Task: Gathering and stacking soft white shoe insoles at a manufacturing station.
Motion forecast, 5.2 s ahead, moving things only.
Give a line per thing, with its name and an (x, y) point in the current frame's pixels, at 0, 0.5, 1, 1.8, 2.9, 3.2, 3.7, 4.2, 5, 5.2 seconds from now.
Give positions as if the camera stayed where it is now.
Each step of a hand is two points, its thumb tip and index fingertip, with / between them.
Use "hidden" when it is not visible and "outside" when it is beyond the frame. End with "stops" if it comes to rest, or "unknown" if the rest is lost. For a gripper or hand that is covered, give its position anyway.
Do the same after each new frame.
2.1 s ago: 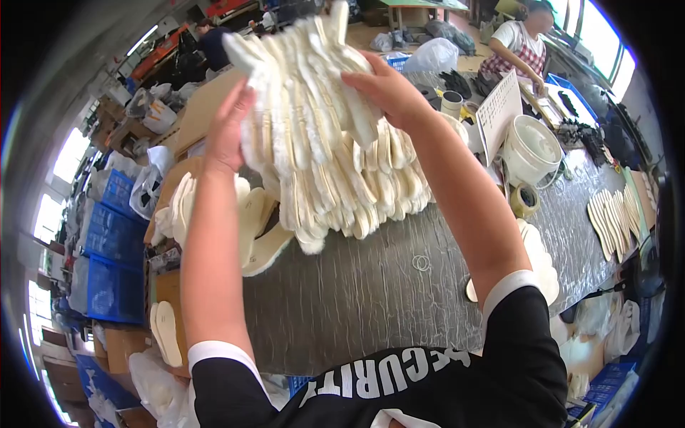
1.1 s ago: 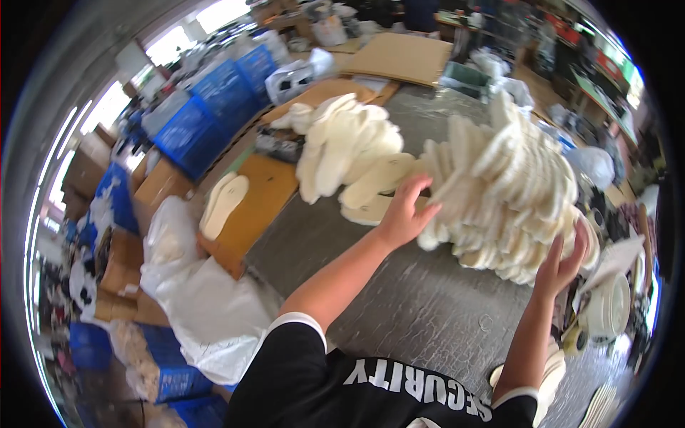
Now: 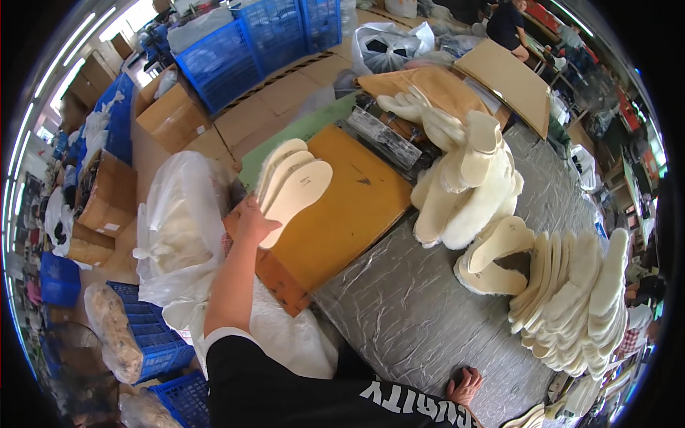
small stack of cream insoles: (291, 187) (371, 216) (294, 221) (311, 230) stops
stack of white fleece insoles: (489, 273) (489, 273) (489, 273) (469, 303) (466, 354) (466, 355) (459, 355) (461, 361) (473, 367) (474, 367)
white fleece insole marked 45: (497, 243) (497, 243) (497, 243) (490, 254) (441, 284) stops
left hand: (275, 229)/(249, 199) (310, 247)/(310, 216) (264, 241)/(260, 221) (466, 263)/(457, 247) (423, 341)/(434, 325) (424, 344)/(433, 329) (415, 328)/(423, 312) (423, 351)/(427, 349) (425, 363)/(444, 355) (422, 358)/(444, 349)
right hand: (449, 384)/(464, 370) (440, 378)/(458, 365) (444, 379)/(454, 371) (436, 318)/(444, 287) (448, 347)/(441, 332) (442, 356)/(438, 336) (443, 368)/(437, 347) (441, 367)/(434, 344) (436, 364)/(436, 354) (434, 374)/(436, 363)

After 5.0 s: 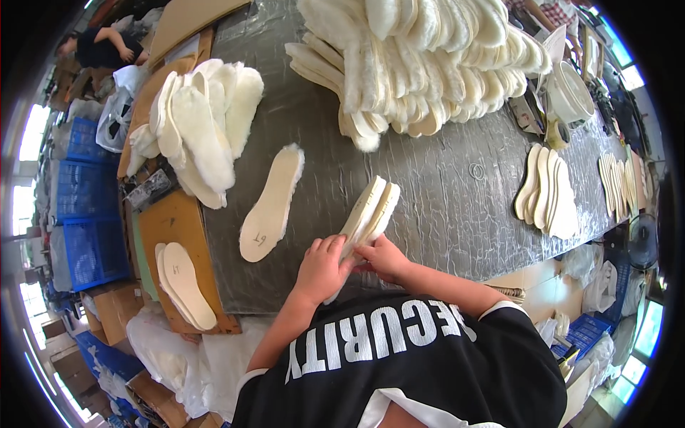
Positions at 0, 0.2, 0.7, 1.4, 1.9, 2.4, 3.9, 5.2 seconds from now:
stack of white fleece insoles: (359, 230) (358, 229) (347, 245) (348, 266) (345, 266) (341, 258) (335, 249) (341, 255)
white fleece insole marked 45: (272, 202) (272, 202) (271, 203) (317, 233) (313, 227) hidden hidden hidden
left hand: (339, 262)/(344, 239) (335, 260)/(338, 234) (297, 221)/(277, 200) (307, 246)/(313, 234) (296, 227)/(304, 205) (303, 213)/(296, 198) (295, 204)/(289, 182) (298, 249)/(286, 215)
right hand: (355, 248)/(355, 237) (362, 258)/(362, 244) (356, 246)/(352, 239) (349, 268)/(347, 261) (348, 271)/(343, 263) (342, 262)/(336, 255) (339, 261)/(338, 257) (345, 266)/(331, 256)

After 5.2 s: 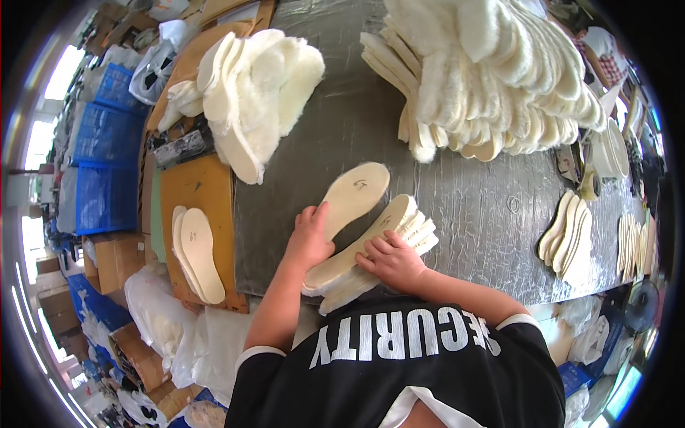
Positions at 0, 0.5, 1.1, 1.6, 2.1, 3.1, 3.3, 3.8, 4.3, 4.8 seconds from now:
stack of white fleece insoles: (375, 257) (370, 250) (364, 246) (366, 247) (368, 258) (368, 261) (372, 257) (371, 250) stops
white fleece insole: (342, 209) (352, 235) hidden hidden hidden hidden hidden hidden hidden hidden
pair of white fleece insoles: hidden hidden (225, 89) (249, 103) (323, 187) (334, 217) (349, 229) (354, 225) hidden hidden
white fleece insole: hidden hidden hidden hidden (230, 91) (230, 91) (230, 91) (230, 91) (229, 85) (236, 122)
left hand: (327, 239)/(322, 204) (328, 262)/(341, 238) (251, 121)/(217, 103) (243, 145)/(230, 115) (327, 212)/(310, 182) (315, 240)/(317, 210) (330, 255)/(335, 227) (341, 244)/(344, 236) (262, 119)/(223, 97) (223, 179)/(219, 143)
right hand: (373, 267)/(362, 255) (368, 264)/(356, 252) (365, 256)/(358, 245) (366, 261)/(358, 248) (367, 269)/(359, 258) (364, 269)/(356, 258) (360, 270)/(352, 258) (358, 269)/(339, 251) stops

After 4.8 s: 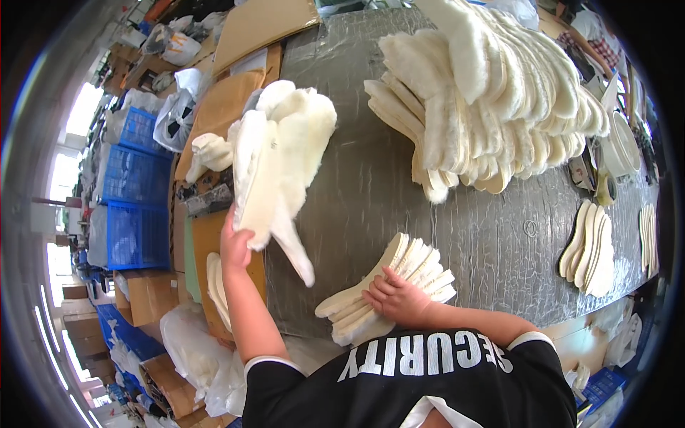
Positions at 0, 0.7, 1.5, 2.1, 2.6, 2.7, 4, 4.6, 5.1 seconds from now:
stack of white fleece insoles: (390, 289) (388, 294) (384, 293) (390, 291) (381, 290) (381, 289) (385, 287) (384, 286) (378, 279)
white fleece insole: (255, 182) (341, 227) hidden hidden hidden hidden hidden hidden hidden
white fleece insole: hidden (327, 257) (337, 239) (354, 260) (354, 273) (353, 273) hidden hidden hidden
pair of white fleece insoles: hidden (302, 222) (302, 222) (302, 222) (302, 222) (302, 222) (350, 279) (352, 284) (360, 280)
left hand: (249, 233)/(242, 200) (330, 245)/(331, 213) (330, 254)/(318, 228) (339, 282)/(345, 263) (340, 296)/(356, 272) (342, 300)/(356, 276) (351, 292)/(340, 275) (353, 288)/(349, 269) (362, 291)/(357, 274)

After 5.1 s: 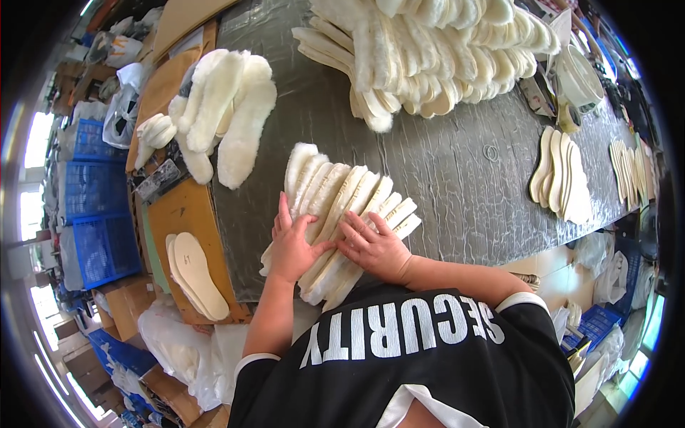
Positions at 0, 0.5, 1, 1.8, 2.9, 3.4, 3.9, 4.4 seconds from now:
stack of white fleece insoles: (337, 223) (339, 224) (339, 225) (358, 236) (453, 226) (444, 225) (446, 228) (447, 230)
thin rubber band: (490, 153) (490, 153) (490, 153) (490, 153) (485, 157) (414, 129) (435, 200) (445, 208)
left hand: (323, 239)/(314, 221) (324, 240)/(322, 229) (332, 246)/(312, 212) (335, 262)/(312, 224) (472, 162)/(474, 159) (392, 131)/(392, 129) (427, 222)/(426, 186) (430, 227)/(431, 208)
right hand: (355, 255)/(341, 242) (357, 258)/(341, 243) (360, 257)/(340, 242) (359, 246)/(335, 219) (435, 236)/(428, 209) (444, 234)/(435, 203) (454, 240)/(443, 204) (457, 241)/(451, 210)

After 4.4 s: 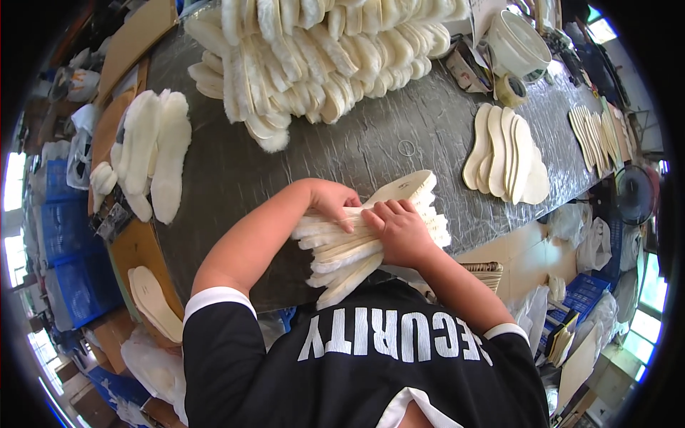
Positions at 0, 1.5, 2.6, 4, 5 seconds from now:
stack of white fleece insoles: (369, 235) (381, 202) (378, 215) (210, 146) (210, 146)
thin rubber band: (359, 214) (374, 251) (370, 252) (199, 143) (199, 143)
left hand: (349, 235)/(355, 213) (370, 286)/(369, 272) (360, 263)/(354, 249) (168, 149)/(161, 147) (148, 170)/(152, 164)
right hand: (381, 245)/(368, 215) (383, 216)/(382, 168) (383, 220)/(384, 168) (189, 199)/(192, 182) (157, 169)/(172, 161)

